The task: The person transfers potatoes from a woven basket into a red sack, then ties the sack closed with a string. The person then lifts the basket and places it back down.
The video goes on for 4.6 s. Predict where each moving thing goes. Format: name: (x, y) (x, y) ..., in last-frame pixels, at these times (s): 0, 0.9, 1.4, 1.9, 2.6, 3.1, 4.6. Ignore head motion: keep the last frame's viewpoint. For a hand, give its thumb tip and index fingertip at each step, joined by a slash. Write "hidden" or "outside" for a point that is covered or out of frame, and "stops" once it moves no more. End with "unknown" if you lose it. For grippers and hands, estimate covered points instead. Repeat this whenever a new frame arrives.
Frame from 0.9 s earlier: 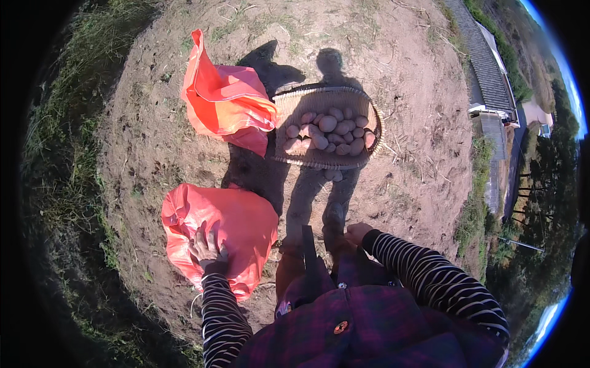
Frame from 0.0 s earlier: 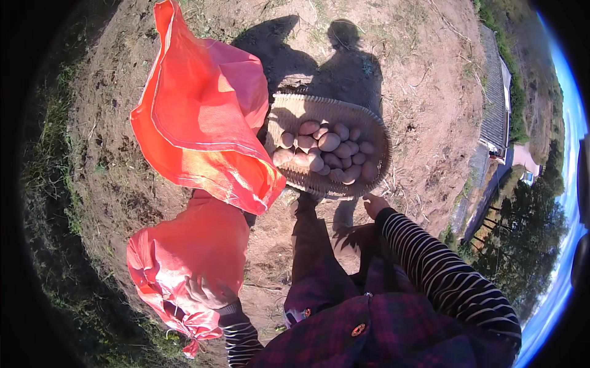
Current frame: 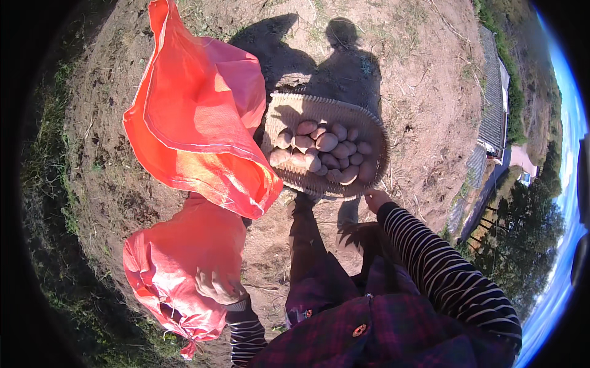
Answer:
woven basket of potatoes: (324, 147) (324, 147) (315, 146) (320, 144) (339, 137) (342, 142) (338, 135)
handful of potatoes: hidden (331, 183) (304, 193) (311, 195) (310, 162) (339, 180) (324, 170)
left hand: (227, 274)/(217, 266) (337, 185)/(325, 187) (312, 200)/(300, 193) (318, 200)/(305, 194) (318, 170)/(307, 163) (344, 187)/(336, 177) (319, 161)/(321, 166)
right hand: (362, 199)/(364, 199) (376, 146)/(376, 146) (336, 108)/(341, 102) (362, 112)/(369, 118) (378, 102)/(383, 102) (377, 155)/(384, 148) (369, 96)/(374, 98)

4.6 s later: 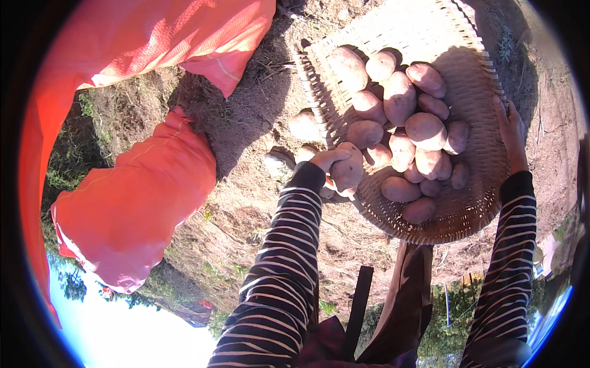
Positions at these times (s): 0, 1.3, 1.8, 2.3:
woven basket of potatoes: (407, 120) hidden (518, 290) (525, 292)
handful of potatoes: (347, 168) outside outside outside
left hand: (345, 153)/(349, 156) outside outside outside

